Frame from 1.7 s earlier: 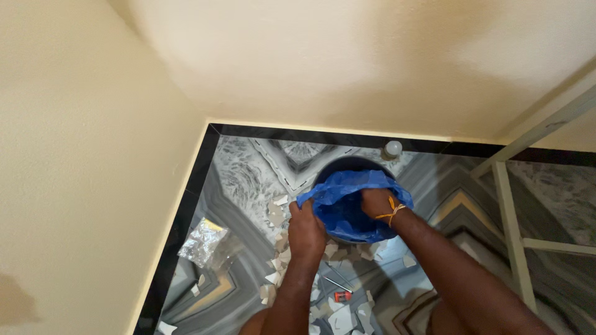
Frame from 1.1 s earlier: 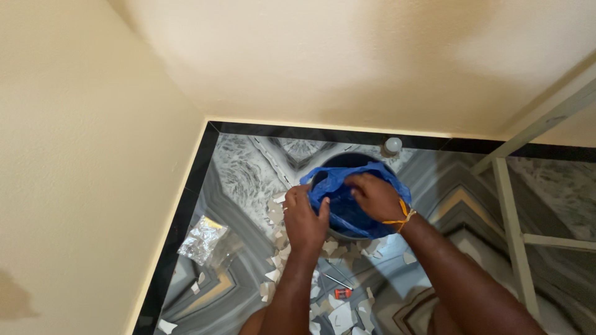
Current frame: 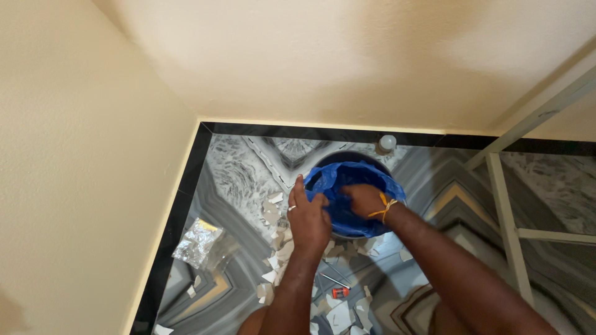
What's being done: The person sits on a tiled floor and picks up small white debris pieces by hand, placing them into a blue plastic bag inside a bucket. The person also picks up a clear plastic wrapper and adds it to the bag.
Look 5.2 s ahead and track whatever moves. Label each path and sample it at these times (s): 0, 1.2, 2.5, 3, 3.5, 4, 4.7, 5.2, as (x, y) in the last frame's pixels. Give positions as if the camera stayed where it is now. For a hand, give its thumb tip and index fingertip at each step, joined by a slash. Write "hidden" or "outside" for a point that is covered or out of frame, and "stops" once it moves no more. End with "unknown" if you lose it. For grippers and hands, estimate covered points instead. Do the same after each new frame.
blue plastic bag: (354, 198) (357, 234) (354, 225) (349, 204) (351, 209) (352, 207) (354, 201) (358, 205)
dark round bucket: (352, 195) (356, 232) (349, 219) (342, 198) (344, 202) stops
small handful of white scraps: hidden hidden (379, 260) (379, 260) (376, 259) (363, 261) (358, 212) (339, 205)
left hand: (321, 212)/(323, 199) (347, 243)/(352, 236) (312, 224)/(307, 224) (308, 213)/(304, 212) (309, 220)/(305, 216) (309, 219)/(305, 214) (317, 209)/(306, 203) (315, 211)/(297, 192)
right hand: (353, 202)/(338, 191) (354, 243)/(345, 242) (391, 216)/(396, 201) (382, 233)/(390, 226) (350, 288)/(364, 252) (361, 280)/(354, 267) (360, 217)/(360, 202) (445, 205)/(437, 209)

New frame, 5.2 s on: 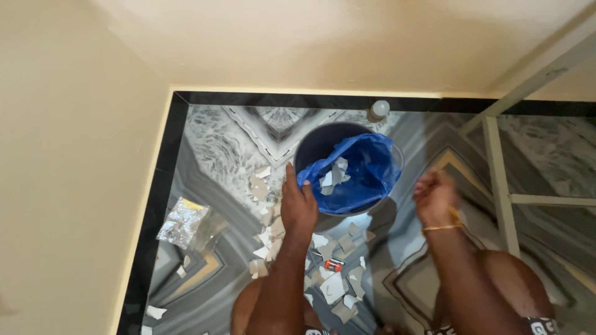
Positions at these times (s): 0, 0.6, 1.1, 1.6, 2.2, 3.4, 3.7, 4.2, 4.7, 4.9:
blue plastic bag: (351, 174) (347, 176) (346, 176) (345, 177) (349, 174) (363, 207) stops
dark round bucket: (344, 169) (344, 169) (344, 169) (344, 169) (344, 169) (361, 202) stops
handful of white and tan scraps: (348, 238) (348, 238) (342, 235) (342, 235) (347, 248) (327, 260) hidden hidden hidden hidden
left hand: (306, 182)/(287, 163) (300, 184)/(284, 166) (298, 185)/(283, 166) (299, 184)/(284, 166) (306, 189)/(292, 167) (310, 190)/(307, 183) stops
right hand: (439, 169)/(431, 173) (349, 244)/(345, 228) (342, 250)/(353, 219) (345, 246)/(340, 236) (354, 250)/(350, 241) (331, 288)/(330, 284) (308, 260)/(309, 257) (312, 262)/(309, 259) (318, 265)/(313, 261) (326, 265)/(320, 260)

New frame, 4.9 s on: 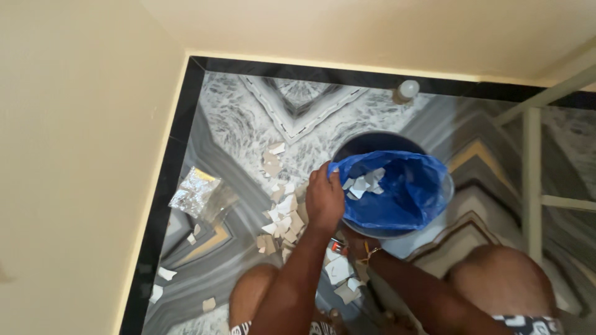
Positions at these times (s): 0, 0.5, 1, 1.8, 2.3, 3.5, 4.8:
blue plastic bag: (390, 190) (400, 188) (409, 182) (411, 189) (404, 180) (397, 189) (390, 174)
dark round bucket: (386, 185) (386, 185) (391, 179) (394, 190) (395, 188) (393, 190) (388, 173)
handful of white and tan scraps: hidden (375, 203) (373, 187) stops
left hand: (334, 171)/(329, 162) (345, 171)/(338, 161) (345, 168)/(341, 160) (349, 176)/(343, 167) (348, 179)/(343, 166) (342, 185)/(337, 173) (343, 272)/(340, 257)
right hand: (342, 247)/(335, 242) (398, 210)/(389, 192) (385, 239)/(398, 216) (394, 238)/(397, 223) (398, 244)/(395, 227) (391, 257)/(390, 232) (352, 276)/(349, 259)

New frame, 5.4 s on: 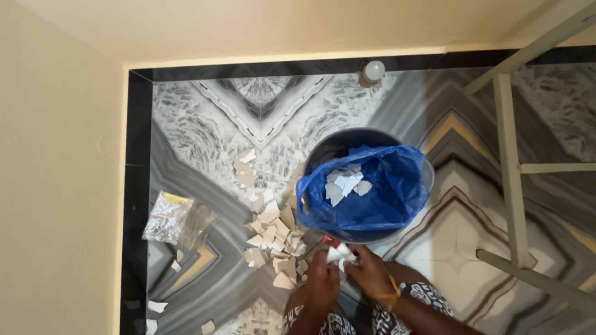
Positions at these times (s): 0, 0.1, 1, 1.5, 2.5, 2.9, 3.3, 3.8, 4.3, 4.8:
bunch of large white scraps: (340, 255) (348, 268) (372, 189) (375, 191) (374, 202) (372, 197) (370, 195) (351, 187) stops
left hand: (335, 263)/(332, 253) (340, 279)/(336, 264) (346, 192)/(342, 176) (339, 194)/(340, 184) (335, 202)/(330, 187) (335, 201)/(330, 187) (337, 202)/(333, 193) (336, 216)/(335, 201) (327, 254)/(320, 238) (343, 243)/(340, 231)
right hand: (345, 263)/(349, 248) (352, 278)/(354, 262) (403, 187)/(395, 175) (402, 185)/(400, 173) (396, 189)/(398, 183) (396, 189)/(399, 183) (398, 188)/(400, 178) (402, 196)/(402, 187) (351, 254)/(349, 239) (368, 243)/(368, 232)

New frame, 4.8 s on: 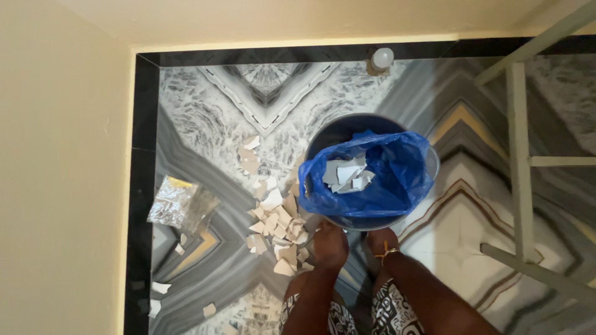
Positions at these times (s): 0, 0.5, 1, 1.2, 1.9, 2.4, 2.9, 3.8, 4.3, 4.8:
small white scrap: hidden hidden hidden hidden hidden hidden (341, 240) (366, 158) (371, 156) (349, 151)
left hand: (341, 234)/(339, 221) (349, 211)/(343, 200) (343, 218)/(344, 216) (342, 220)/(343, 213) (344, 223)/(336, 207) (340, 223)/(338, 213) (336, 243)/(333, 239) (338, 191)/(337, 184) (338, 217)/(335, 212) (329, 227)/(329, 215)
right hand: (366, 235)/(366, 224) (372, 236)/(373, 229) (386, 246)/(387, 238) (384, 202)/(382, 188) (367, 259)/(364, 252) (371, 249)/(368, 241) (352, 238)/(344, 232) (373, 164)/(373, 154) (370, 162)/(369, 147) (339, 229)/(340, 228)

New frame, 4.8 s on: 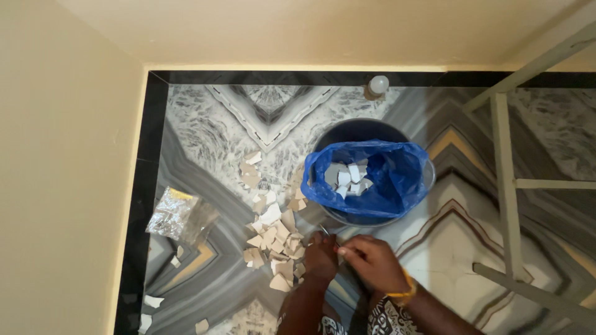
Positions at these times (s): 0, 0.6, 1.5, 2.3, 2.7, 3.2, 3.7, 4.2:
thin metal rod: (326, 231) (326, 231) (326, 231) (392, 239) (390, 240) stops
small orange and black pack: (336, 248) (336, 248) (336, 248) (360, 258) (380, 243) stops
heap of beige and white scraps: (275, 236) (275, 236) (275, 236) (275, 236) (275, 236) (275, 236) (280, 237) (304, 241)
left hand: (334, 247)/(334, 236) (330, 264)/(329, 249) (335, 260)/(334, 244) (347, 254)/(345, 248) (374, 251)/(378, 237) (321, 246)/(311, 233) (309, 243)/(287, 221) (325, 241)/(319, 232)
right hand: (347, 249)/(347, 249) (358, 235)/(357, 233) (349, 251)/(350, 237) (400, 250)/(397, 236) (392, 254)/(392, 235) (375, 245)/(372, 236) (337, 265)/(335, 257) (346, 255)/(344, 245)

